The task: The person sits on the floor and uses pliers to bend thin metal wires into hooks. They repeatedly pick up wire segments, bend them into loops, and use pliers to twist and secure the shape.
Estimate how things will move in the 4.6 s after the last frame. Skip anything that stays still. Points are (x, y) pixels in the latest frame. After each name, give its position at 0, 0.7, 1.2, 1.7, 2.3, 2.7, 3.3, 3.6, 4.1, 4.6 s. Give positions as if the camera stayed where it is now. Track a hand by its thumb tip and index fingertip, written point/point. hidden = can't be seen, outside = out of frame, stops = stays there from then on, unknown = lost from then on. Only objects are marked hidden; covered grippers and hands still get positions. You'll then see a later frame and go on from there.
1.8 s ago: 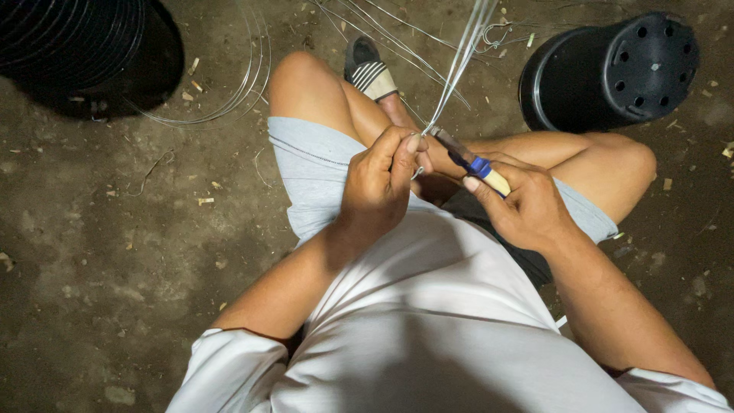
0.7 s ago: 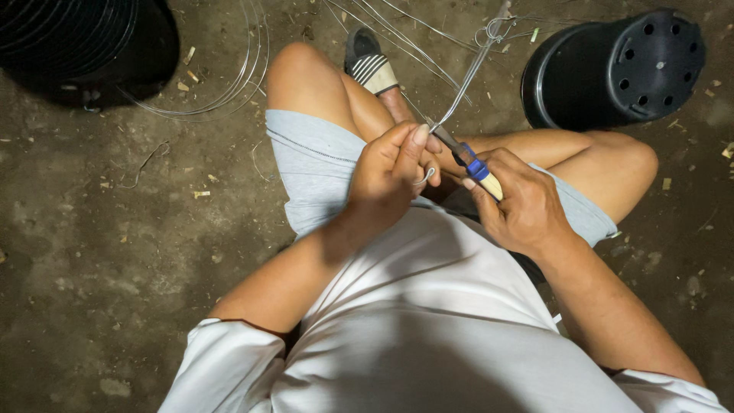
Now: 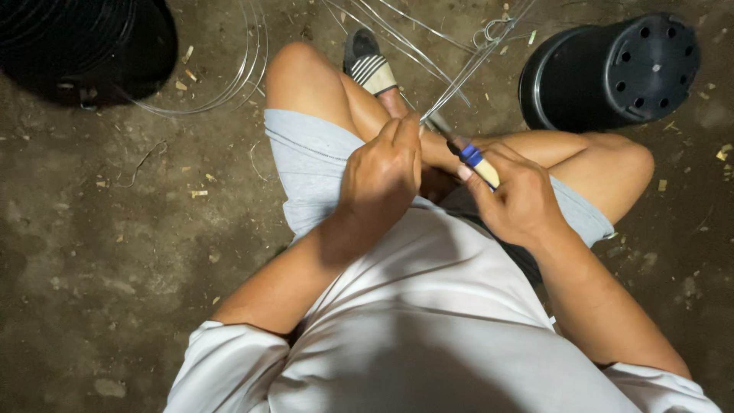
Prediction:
blue and cream handled pliers: (467, 153) (468, 153) (470, 158) (469, 163) (576, 96) (661, 60) (664, 74) stops
metal hook with bundle of wire strands: (450, 92) (455, 96) (459, 100) (459, 99) (427, 68) (474, 63) (489, 65) (616, 158) (632, 169) (498, 146)
left hand: (413, 138)/(416, 112) (428, 135)/(424, 134) (431, 137)/(432, 155) (415, 141)/(430, 157) (399, 118)/(419, 126) (412, 128)/(420, 117) (422, 126)/(426, 117) (433, 159)/(440, 146) (437, 178)/(433, 180) (345, 150)/(345, 149)
right hand: (463, 172)/(461, 144) (465, 173)/(469, 157) (469, 179)/(468, 155) (469, 181)/(469, 167) (563, 113)/(579, 129) (639, 77)/(663, 78) (567, 95)/(590, 67) (464, 168)/(460, 137) (452, 183)/(444, 159) (557, 156)/(544, 123)

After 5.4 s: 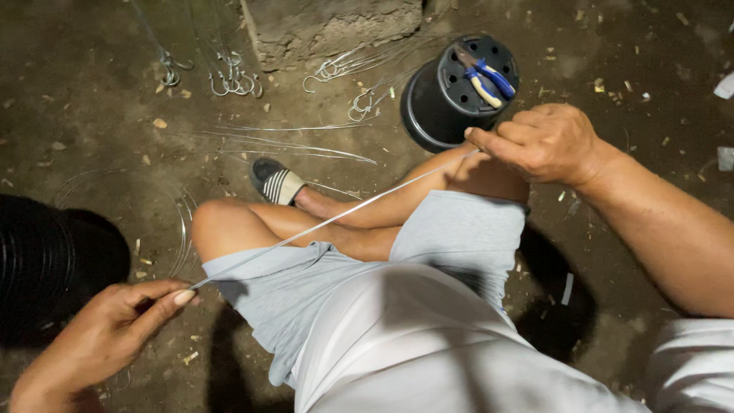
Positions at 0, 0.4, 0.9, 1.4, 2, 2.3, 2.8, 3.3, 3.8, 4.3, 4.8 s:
metal hook with bundle of wire strands: (338, 216) (336, 234) (180, 272) (132, 199) (206, 70) (233, 124) stops
thin wire strand: (335, 190) (335, 190) (335, 190) (335, 190) (335, 190) (335, 190) (335, 190) (335, 190) (335, 190) (312, 190) (278, 162)
left hand: (183, 302)/(196, 292) (167, 311)/(173, 310) (125, 343)/(131, 361) (168, 238)/(182, 233) (204, 69)/(204, 77) (242, 133)/(238, 142) (229, 221)/(204, 212) (232, 208)/(220, 200) (233, 211)/(223, 207) stops
right hand: (493, 145)/(471, 134) (502, 154)/(485, 151) (445, 135)/(438, 89) (392, 181)/(380, 157) (396, 177)/(391, 161) (396, 178)/(394, 165) (386, 180)/(387, 173) (352, 213)/(355, 217) (356, 213)/(361, 216) (351, 213)/(352, 205) (362, 179)/(360, 175)

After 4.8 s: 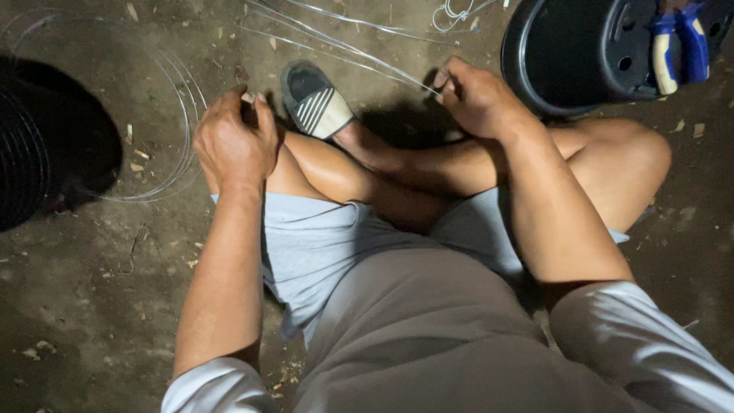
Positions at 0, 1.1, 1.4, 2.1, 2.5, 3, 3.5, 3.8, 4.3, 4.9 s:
left hand: (258, 97)/(241, 87) (269, 94)/(256, 89) (269, 92)/(252, 84) (474, 177)/(485, 154) (499, 276)/(535, 259) (461, 252)/(477, 228) (442, 263)/(444, 240) (432, 272)/(439, 257) (438, 302)/(445, 276) outside
right hand: (447, 93)/(444, 85) outside (384, 36)/(381, 30) (583, 151)/(626, 148) (675, 211)/(716, 173) (567, 229)/(567, 182) (463, 225)/(474, 219) (459, 236)/(467, 230) (467, 251)/(462, 225) (166, 332)/(84, 342)

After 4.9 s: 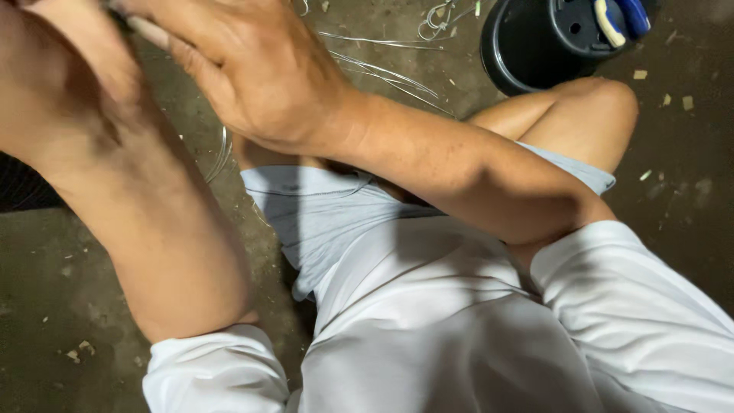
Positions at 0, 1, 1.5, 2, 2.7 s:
thin wire strand: hidden (143, 87) (174, 111) (183, 102) (169, 68)
thin wire strand: hidden (380, 95) (376, 95) (382, 91) (394, 185)
left hand: outside (25, 31)/(56, 50) outside/(11, 92) outside (67, 43)/(66, 14)
right hand: (168, 38)/outside (424, 111)/(434, 105) (438, 127)/(437, 123) (440, 113)/(449, 109) (414, 148)/(410, 145)

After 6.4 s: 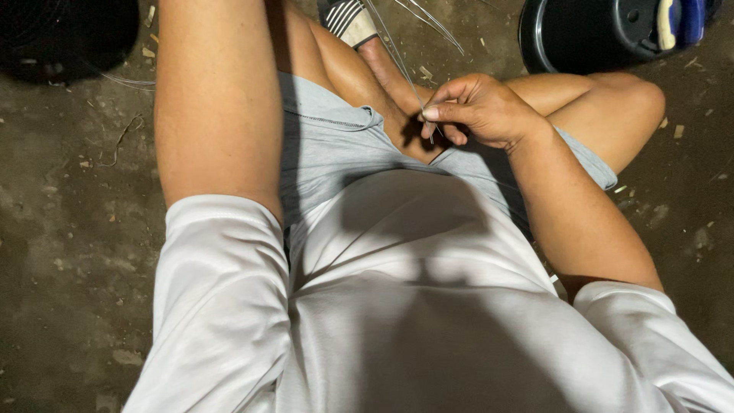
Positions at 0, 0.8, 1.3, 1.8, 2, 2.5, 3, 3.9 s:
thin wire strand: (401, 69) (396, 73) (517, 45) hidden hidden outside outside outside
right hand: (423, 109)/(419, 117) (420, 123)/(418, 130) (539, 54)/(544, 35) outside outside outside outside outside

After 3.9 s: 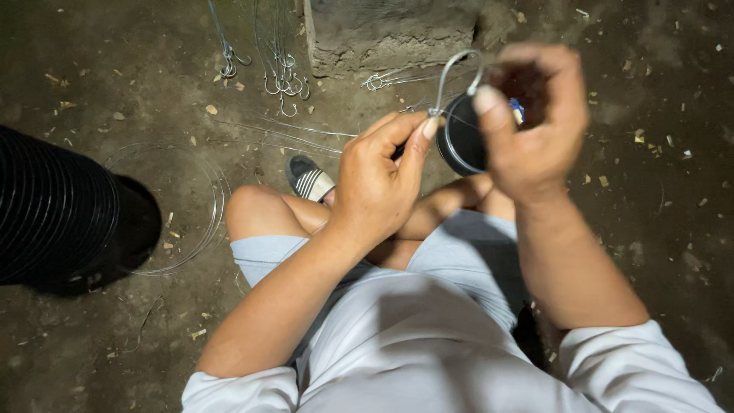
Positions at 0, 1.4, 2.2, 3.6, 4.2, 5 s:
metal hook with eyelet: (458, 57) (463, 50) (387, 48) (393, 56) (390, 26) (392, 26)
thin wire strand: (461, 119) (476, 139) (446, 151) (458, 173) (418, 123) (416, 123)
left hand: (430, 127)/(433, 117) (432, 138)/(442, 126) (415, 120)/(415, 111) (376, 119)/(385, 113) (373, 97)/(383, 89) (373, 96)/(382, 89)
right hand: (484, 90)/(498, 62) (500, 95)/(508, 78) (474, 106)/(484, 96) (469, 100)/(472, 90) (443, 152)/(448, 151) (448, 161)/(452, 147)

